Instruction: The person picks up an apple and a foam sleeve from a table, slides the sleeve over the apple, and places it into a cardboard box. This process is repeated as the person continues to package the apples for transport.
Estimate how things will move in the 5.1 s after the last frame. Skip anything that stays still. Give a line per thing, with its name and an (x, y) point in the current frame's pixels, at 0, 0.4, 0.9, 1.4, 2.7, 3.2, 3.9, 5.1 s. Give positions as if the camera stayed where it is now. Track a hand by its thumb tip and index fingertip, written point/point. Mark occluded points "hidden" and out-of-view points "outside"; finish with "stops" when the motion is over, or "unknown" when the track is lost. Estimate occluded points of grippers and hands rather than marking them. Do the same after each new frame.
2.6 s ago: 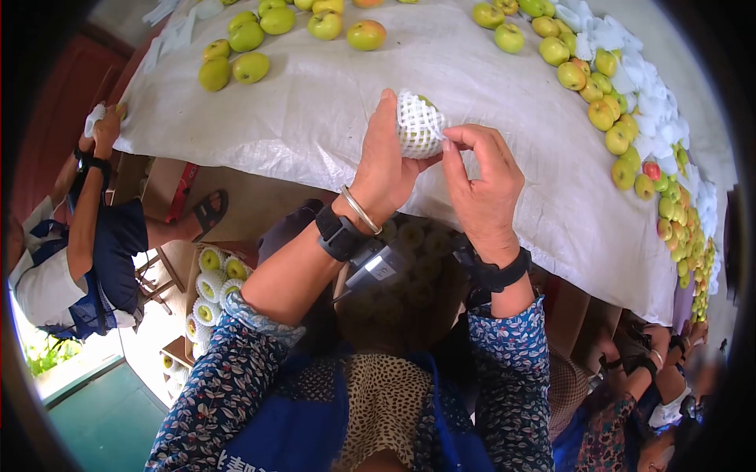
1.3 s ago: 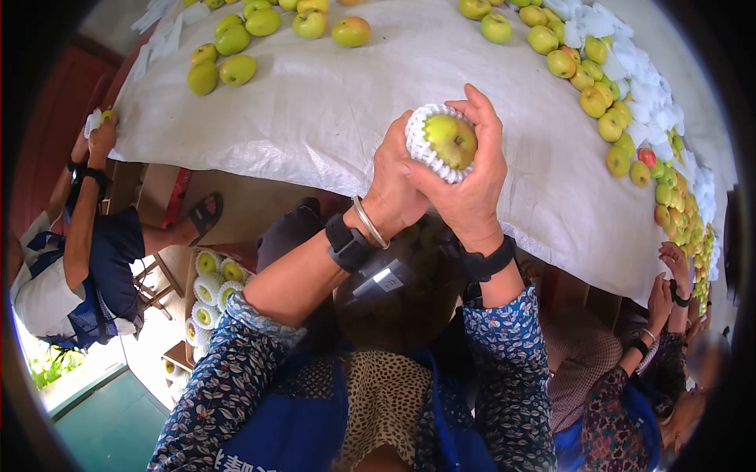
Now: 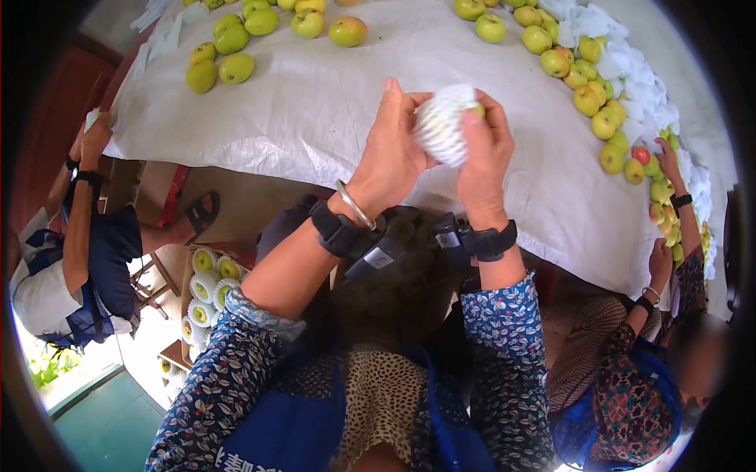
green apple in white foam sleeve: (449, 124) (457, 133) (478, 151) (421, 203) (449, 213) (457, 209) (416, 306) (405, 308)
left hand: (399, 81)/(443, 97) (496, 180)/(462, 64) (474, 142)/(473, 129) (405, 135)/(436, 162) (433, 204)/(448, 189) (445, 210)/(452, 209) (387, 149)/(407, 137) (400, 161)/(394, 158)
right hand: (469, 110)/(465, 92) (494, 121)/(446, 101) (475, 135)/(450, 122) (416, 228)/(428, 163) (462, 213)/(452, 190) (489, 194)/(462, 187) (415, 310)/(419, 289) (401, 310)/(406, 295)

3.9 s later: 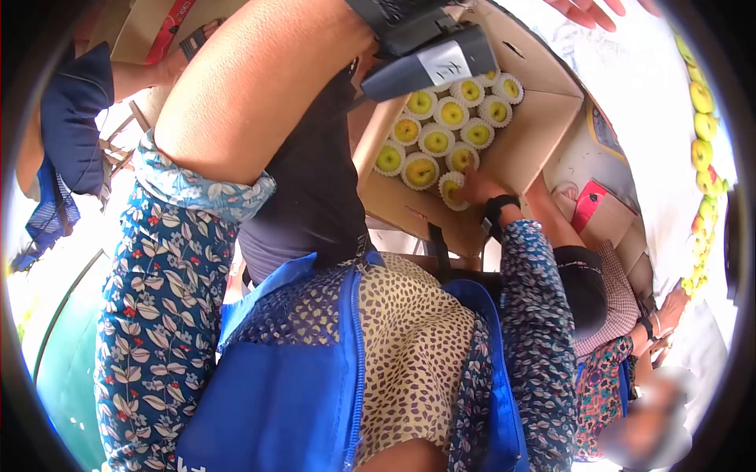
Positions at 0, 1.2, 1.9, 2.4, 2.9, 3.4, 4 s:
green apple in white foam sleeve: (455, 190) (437, 185) (443, 181) (439, 178) stops
right hand: (454, 195)/(464, 171) (432, 186)/(441, 169) (451, 191)/(452, 181) (438, 180)/(441, 167) (431, 184)/(434, 168) (428, 181)/(431, 164) (434, 184)/(439, 175)

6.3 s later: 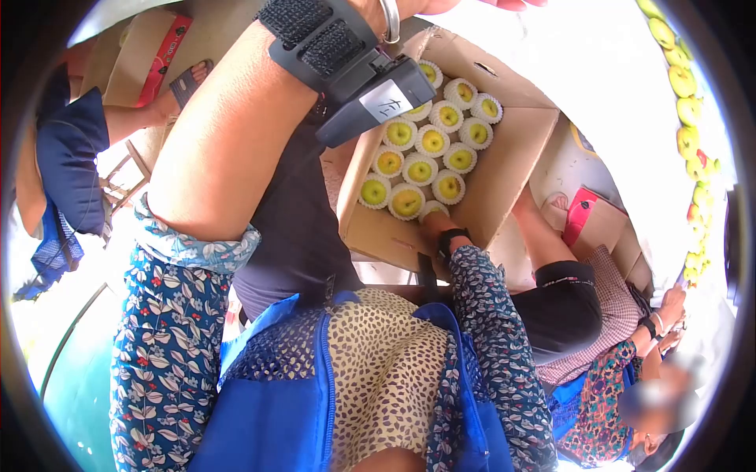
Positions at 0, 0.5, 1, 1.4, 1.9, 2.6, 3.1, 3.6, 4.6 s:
green apple in white foam sleeve: (433, 214) (434, 214) (434, 215) (431, 215) (429, 214) (562, 293) (562, 293) hidden hidden

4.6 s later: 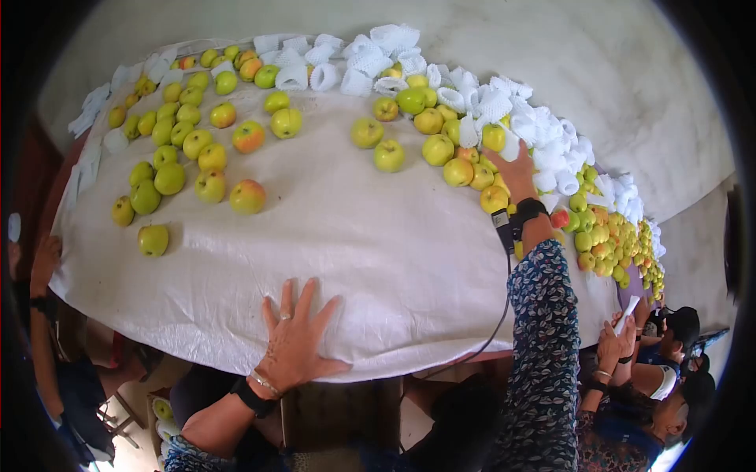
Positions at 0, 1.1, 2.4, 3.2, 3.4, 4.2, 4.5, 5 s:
white foam net sleeve: hidden hidden (443, 147) (443, 147) (445, 145) (431, 165) (411, 180) (397, 271)
bunch of white foam sleeves: (520, 122) (477, 96) (394, 180) (299, 262) (315, 256) (294, 261) (270, 268) (270, 268)
left hand: (344, 369)/(332, 301) (347, 367)/(336, 307) (348, 367)/(336, 304) (342, 334)/(345, 296) (360, 342)/(386, 302) (339, 341)/(355, 298) (356, 361)/(377, 328) (348, 350)/(343, 313)
right hand: (482, 152)/(520, 140) (447, 109)/(459, 89) (356, 173)/(376, 166) (434, 133)/(435, 120) (450, 137)/(456, 123) (421, 167)/(421, 166) (405, 178)/(407, 176) (412, 293)/(412, 252)

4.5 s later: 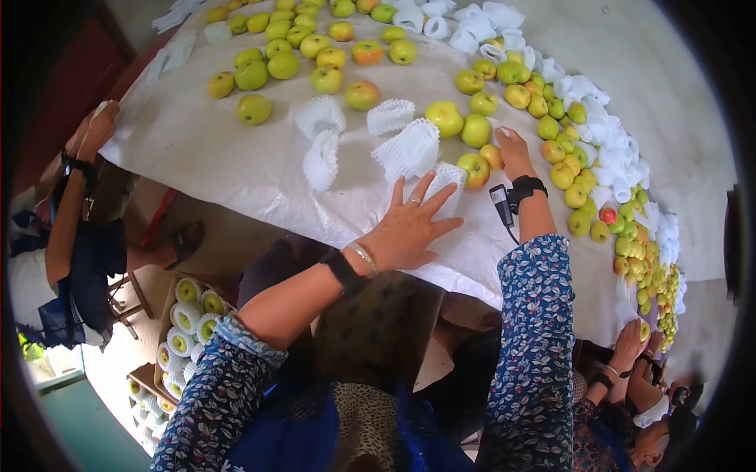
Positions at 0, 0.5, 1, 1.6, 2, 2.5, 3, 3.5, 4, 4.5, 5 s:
white foam net sleeve: (497, 132) (492, 177) (436, 219) (443, 231) (461, 212) (434, 202) (463, 203) (458, 222) (442, 208) (406, 210) (459, 180)
left hand: (429, 255)/(460, 224) (424, 243)/(432, 206) (431, 227)/(435, 207) (433, 197)/(439, 183) (462, 235)/(459, 192) (409, 186)/(407, 178) (436, 215)/(435, 206) (447, 194)/(433, 149) (429, 180)/(408, 181) (368, 133)/(381, 163) (397, 156)/(402, 154)
right hand: (495, 128)/(494, 129) (503, 192)/(506, 164) (431, 235)/(449, 198) (439, 240)/(452, 215) (465, 217)/(490, 208) (430, 227)/(454, 215) (479, 207)/(497, 205) (472, 216)/(478, 204) (476, 194)/(463, 178) (437, 198)/(439, 208) (497, 189)/(481, 193)

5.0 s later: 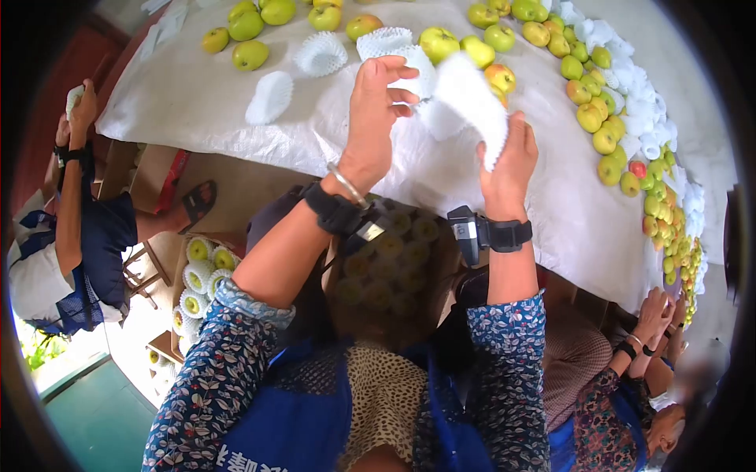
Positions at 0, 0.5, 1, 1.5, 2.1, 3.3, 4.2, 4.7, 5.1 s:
yellow-green apple with red blush: (499, 98) (499, 98) (499, 98) (499, 98) (486, 100) (516, 123) (480, 116) (455, 122) (460, 126)
white foam net sleeve: (475, 104) (406, 87) (397, 86) (413, 128) (399, 93) (446, 125) (462, 88) (448, 99) (458, 101)
left hand: (394, 67)/(403, 70) (446, 130)/(422, 74) (396, 114)/(381, 61) (394, 121)/(401, 80) (396, 117)/(379, 77) (436, 140)/(433, 99) (435, 118)/(428, 87) (424, 111)/(423, 106) (430, 107)/(431, 99)
right hand: (518, 113)/(501, 118) (472, 113)/(465, 117) (406, 120)/(404, 104) (428, 126)/(421, 115) (477, 110)/(511, 100) (533, 133)/(519, 111) (461, 136)/(502, 91) (438, 140)/(471, 99) (452, 138)/(470, 105)

